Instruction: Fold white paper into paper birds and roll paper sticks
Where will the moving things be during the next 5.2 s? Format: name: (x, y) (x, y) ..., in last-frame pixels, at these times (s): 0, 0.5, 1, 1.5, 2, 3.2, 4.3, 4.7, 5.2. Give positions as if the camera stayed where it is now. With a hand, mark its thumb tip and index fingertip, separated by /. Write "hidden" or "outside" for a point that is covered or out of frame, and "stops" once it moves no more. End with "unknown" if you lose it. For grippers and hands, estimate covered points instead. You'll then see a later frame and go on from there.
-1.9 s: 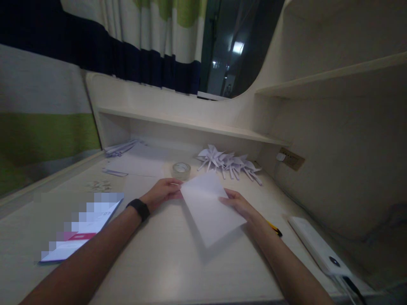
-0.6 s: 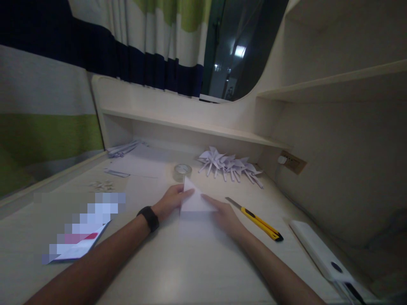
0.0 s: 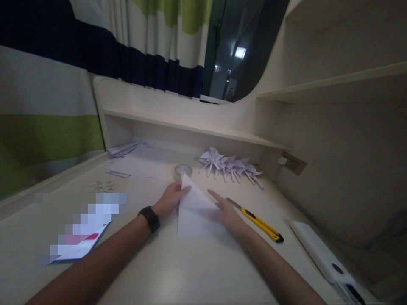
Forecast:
white paper sheet: (197, 208) (199, 214) (206, 213) (213, 220) (213, 219) (215, 226) (212, 229) (210, 189) (207, 195)
left hand: (194, 187)/(193, 189) (198, 193)/(194, 188) (200, 200)/(204, 192) (207, 205)/(212, 198) (206, 204)/(210, 195) (209, 207)/(214, 202) (214, 201)/(215, 204) (207, 172)/(215, 164) (204, 175)/(212, 168)
right hand: (208, 216)/(208, 191) (201, 205)/(201, 187) (208, 196)/(212, 188) (213, 194)/(218, 182) (216, 192)/(220, 181) (226, 185)/(227, 179) (219, 186)/(217, 187) (220, 158)/(219, 156) (217, 160)/(216, 160)

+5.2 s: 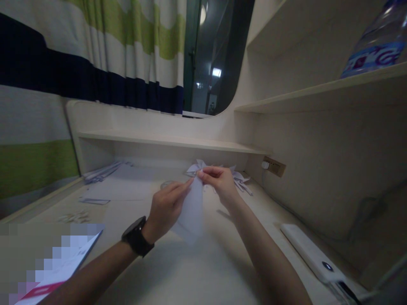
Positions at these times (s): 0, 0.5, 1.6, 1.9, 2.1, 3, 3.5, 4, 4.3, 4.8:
white paper sheet: (191, 212) (191, 214) (192, 214) (192, 216) (192, 217) (195, 222) (197, 224) (196, 223) (194, 225) (190, 222)
right hand: (198, 173)/(199, 174) (199, 173)/(199, 173) (198, 175)/(201, 174) (199, 175)/(201, 175) (199, 175)/(202, 175) (201, 173)/(204, 176) (201, 172)/(202, 176) (197, 176)/(200, 180) (193, 179)/(197, 183) (189, 181)/(193, 188)

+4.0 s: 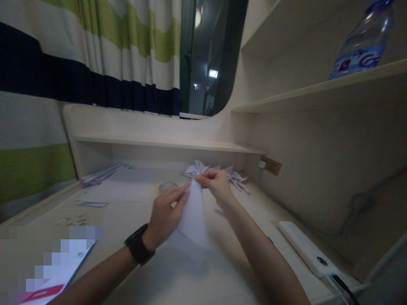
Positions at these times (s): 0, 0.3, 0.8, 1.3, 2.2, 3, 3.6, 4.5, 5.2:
white paper sheet: (193, 223) (191, 225) (188, 222) (191, 222) (179, 234) (169, 232) (164, 231) (173, 229) (190, 252)
left hand: (188, 193)/(193, 184) (186, 192)/(191, 183) (182, 187)/(185, 180) (185, 188)/(183, 180) (177, 186)/(177, 192) (170, 184)/(171, 189) (164, 183)/(166, 186) (164, 186)/(165, 191) unknown
right hand: (194, 177)/(197, 181) (190, 179)/(194, 183) (186, 182)/(190, 189) (193, 191)/(197, 199) (180, 205)/(186, 217) (176, 212)/(186, 225) (177, 215)/(190, 227) (190, 219)/(194, 227) (195, 229)/(198, 230)

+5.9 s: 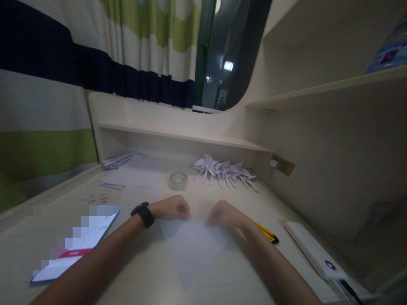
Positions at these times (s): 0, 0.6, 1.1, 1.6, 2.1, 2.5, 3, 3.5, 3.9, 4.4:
white paper sheet: (193, 246) (201, 245) (210, 239) (205, 243) (205, 250) (191, 244) (200, 245) (207, 229) (201, 230) (200, 235)
left hand: (190, 219)/(187, 222) (192, 221)/(189, 225) (170, 217)/(168, 221) (196, 218)/(187, 225) (195, 223)/(193, 228) (187, 218)/(183, 222) (186, 221)/(183, 226) (175, 197)/(172, 204) (180, 200)/(174, 208) (183, 200)/(183, 195)
right hand: (211, 225)/(210, 226) (205, 224)/(206, 226) (213, 222)/(215, 224) (210, 225)/(209, 225) (209, 226)/(207, 229) (224, 223)/(222, 227) (201, 226)/(203, 228) (210, 214)/(216, 219) (215, 220)/(216, 223) (239, 209)/(238, 212)

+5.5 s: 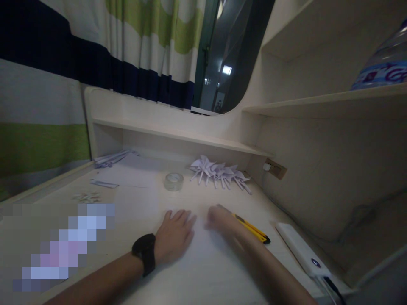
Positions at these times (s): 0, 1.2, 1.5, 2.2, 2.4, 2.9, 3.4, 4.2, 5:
white paper sheet: (198, 237) (198, 211) (195, 213) (198, 214) (198, 219) (202, 219) (204, 221) (199, 223) (201, 196)
left hand: (192, 231)/(198, 218) (187, 198)/(188, 199) (185, 201)/(182, 205) (184, 207)/(184, 208) (184, 207)/(184, 208) (181, 205)/(184, 204) (182, 207)/(187, 203) (184, 204)/(183, 206) (200, 188)/(201, 184)
right hand: (207, 227)/(209, 222) (206, 206)/(203, 206) (204, 209)/(201, 207) (206, 208)/(202, 206) (207, 210)/(203, 207) (208, 208)/(204, 203) (210, 208)/(206, 202) (213, 217)/(206, 210) (210, 191)/(208, 198)

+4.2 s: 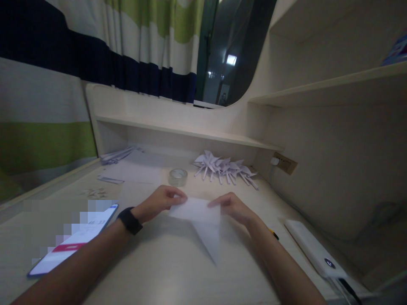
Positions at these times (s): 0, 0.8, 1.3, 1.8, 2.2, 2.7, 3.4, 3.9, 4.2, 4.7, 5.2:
white paper sheet: (202, 219) (204, 192) (212, 195) (216, 193) (213, 199) (207, 213) (203, 205) (202, 200) (201, 198) (198, 195) (201, 203)
left hand: (187, 200)/(187, 201) (202, 183)/(204, 180) (213, 192)/(210, 196) (215, 193)/(218, 194) (213, 194)/(208, 201) (214, 194)/(211, 199) (211, 188)/(206, 195) (209, 189)/(204, 195) (206, 186)/(202, 192) (204, 183)/(202, 188) (206, 199)/(201, 201)
right hand: (217, 214)/(210, 206) (213, 186)/(212, 193) (220, 187)/(218, 185) (223, 192)/(221, 191) (228, 187)/(223, 189) (221, 186)/(218, 193) (215, 189)/(213, 198) (212, 191)/(212, 202) (209, 193)/(211, 205) (205, 201)/(207, 207) (210, 197)/(209, 201)

